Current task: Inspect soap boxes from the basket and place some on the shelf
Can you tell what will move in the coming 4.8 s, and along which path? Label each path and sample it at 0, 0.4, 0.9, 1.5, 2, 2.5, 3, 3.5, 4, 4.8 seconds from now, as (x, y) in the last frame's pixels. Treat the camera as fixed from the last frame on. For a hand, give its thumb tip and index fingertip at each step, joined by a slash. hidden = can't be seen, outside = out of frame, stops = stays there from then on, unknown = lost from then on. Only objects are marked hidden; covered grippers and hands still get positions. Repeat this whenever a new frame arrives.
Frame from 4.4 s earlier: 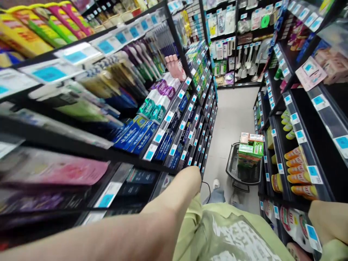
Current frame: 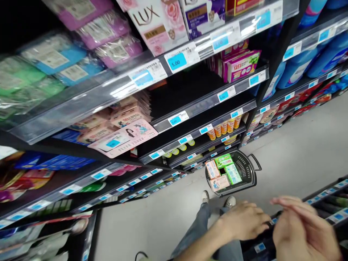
green soap box: (223, 160) (223, 160) (223, 160) (226, 158) (219, 148) (173, 161) (161, 179) (163, 175) (158, 180) (158, 178)
left hand: (269, 227)/(267, 220) (232, 200)/(235, 200) (223, 167)/(220, 154) (222, 165)/(221, 154) (223, 154)/(217, 147) (162, 173)/(166, 149) (145, 188)/(153, 160) (149, 181)/(157, 156) (174, 176)/(167, 157) (143, 172)/(156, 145)
right hand: (290, 213)/(293, 211) (250, 188)/(250, 188) (235, 177)/(241, 171) (228, 173)/(236, 165) (214, 170)/(227, 152) (189, 175)/(196, 160) (192, 164)/(190, 167) (193, 163)/(191, 165) (164, 176)/(173, 170) (184, 167)/(191, 172)

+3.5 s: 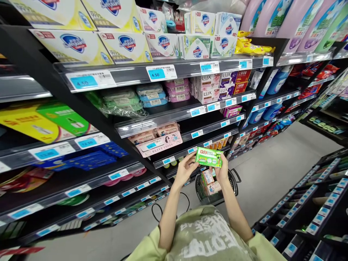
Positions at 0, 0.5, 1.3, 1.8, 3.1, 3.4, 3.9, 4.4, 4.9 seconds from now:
left hand: (198, 163)/(197, 152) (206, 163)/(206, 152) (198, 157)/(195, 147) (199, 157)/(196, 147) (208, 159)/(205, 150) (200, 152)/(203, 150) (203, 153)/(198, 144) (210, 161)/(202, 145) (206, 152)/(203, 150)
right hand: (221, 153)/(215, 157) (213, 156)/(212, 156) (220, 153)/(218, 159) (222, 153)/(218, 158) (220, 153)/(215, 152) (215, 152)/(212, 151) (220, 150)/(219, 149) (222, 150)/(218, 149) (217, 153)/(218, 150)

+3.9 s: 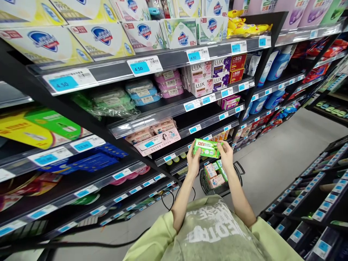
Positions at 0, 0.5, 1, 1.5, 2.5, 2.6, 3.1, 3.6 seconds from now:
green soap box: (207, 149) (210, 149) (209, 149) (210, 161) (209, 155) (211, 147) (207, 140) (201, 119)
left hand: (200, 147)/(196, 139) (207, 155)/(198, 139) (203, 147)/(201, 145) (209, 167)/(206, 154) (208, 159)/(201, 145) (207, 155)/(202, 139) (202, 142)/(193, 130) (198, 120)/(194, 113)
right hand: (218, 143)/(217, 143) (220, 144)/(216, 143) (214, 147)/(216, 144) (213, 167)/(214, 154) (214, 160)/(215, 149) (214, 154)/(216, 143) (214, 141)/(212, 135) (206, 119)/(206, 115)

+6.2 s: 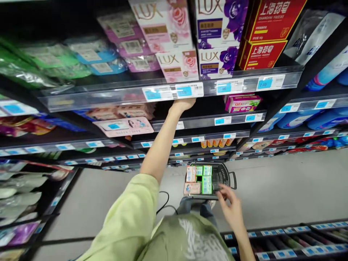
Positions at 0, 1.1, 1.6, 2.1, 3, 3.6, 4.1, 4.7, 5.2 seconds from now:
orange soap box: (191, 174) (191, 174) (190, 172) (190, 170) (154, 195) (121, 216) (107, 215) (105, 217) (108, 214)
left hand: (196, 95)/(193, 85) (191, 173)/(190, 171) (183, 177)/(184, 175) (175, 169)/(177, 167) (146, 202)/(152, 179) (119, 229)/(140, 197) (98, 207)/(122, 188) (94, 205)/(120, 187) (94, 199)/(121, 186)
right hand: (219, 191)/(217, 186) (188, 176)/(196, 171) (187, 179)/(195, 172) (185, 174)/(194, 170) (163, 199)/(177, 183) (129, 213)/(152, 192) (120, 214)/(137, 200) (119, 216)/(135, 205) (126, 213)/(139, 204)

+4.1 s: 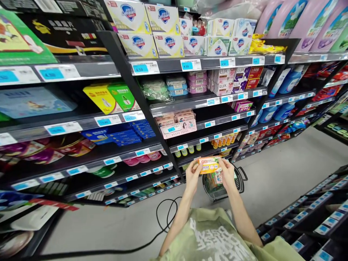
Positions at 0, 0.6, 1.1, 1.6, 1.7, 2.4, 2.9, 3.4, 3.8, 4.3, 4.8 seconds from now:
left hand: (201, 163)/(200, 159) (201, 160)/(200, 157) (197, 160)/(199, 158) (195, 159)/(195, 161) (195, 158)/(195, 162) (192, 158)/(193, 162) (197, 163)/(196, 155) (197, 164)/(197, 155) (197, 164)/(196, 154) (197, 164)/(196, 154) (201, 171)/(197, 153)
right hand: (218, 159)/(216, 159) (219, 159)/(217, 161) (220, 158)/(217, 162) (220, 158)/(220, 162) (220, 158)/(220, 162) (218, 157)/(218, 161) (206, 168)/(212, 158) (207, 167)/(210, 159) (207, 168)/(210, 160) (206, 167)/(210, 159) (211, 160)/(212, 155)

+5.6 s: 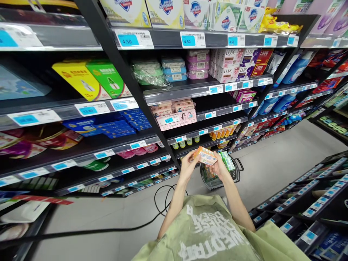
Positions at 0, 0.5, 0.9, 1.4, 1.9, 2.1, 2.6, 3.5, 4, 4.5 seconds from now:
orange soap box: (205, 156) (202, 160) (203, 160) (201, 157) (202, 156) (203, 157) (202, 158) (208, 152) (217, 148) (222, 153)
left hand: (200, 154)/(199, 151) (197, 154)/(196, 155) (197, 154)/(196, 154) (196, 153)/(194, 150) (200, 161)/(195, 147) (200, 163)/(196, 146) (195, 156)/(194, 148) (205, 152)/(204, 148) (214, 144)/(212, 143) (220, 151)/(217, 149)
right hand: (213, 151)/(206, 159) (209, 156)/(201, 168) (209, 155)/(201, 167) (208, 154)/(200, 162) (205, 164)/(212, 149) (206, 167)/(212, 149) (204, 167)/(210, 150) (213, 156)/(215, 148) (224, 145)/(222, 144) (227, 152)/(225, 152)

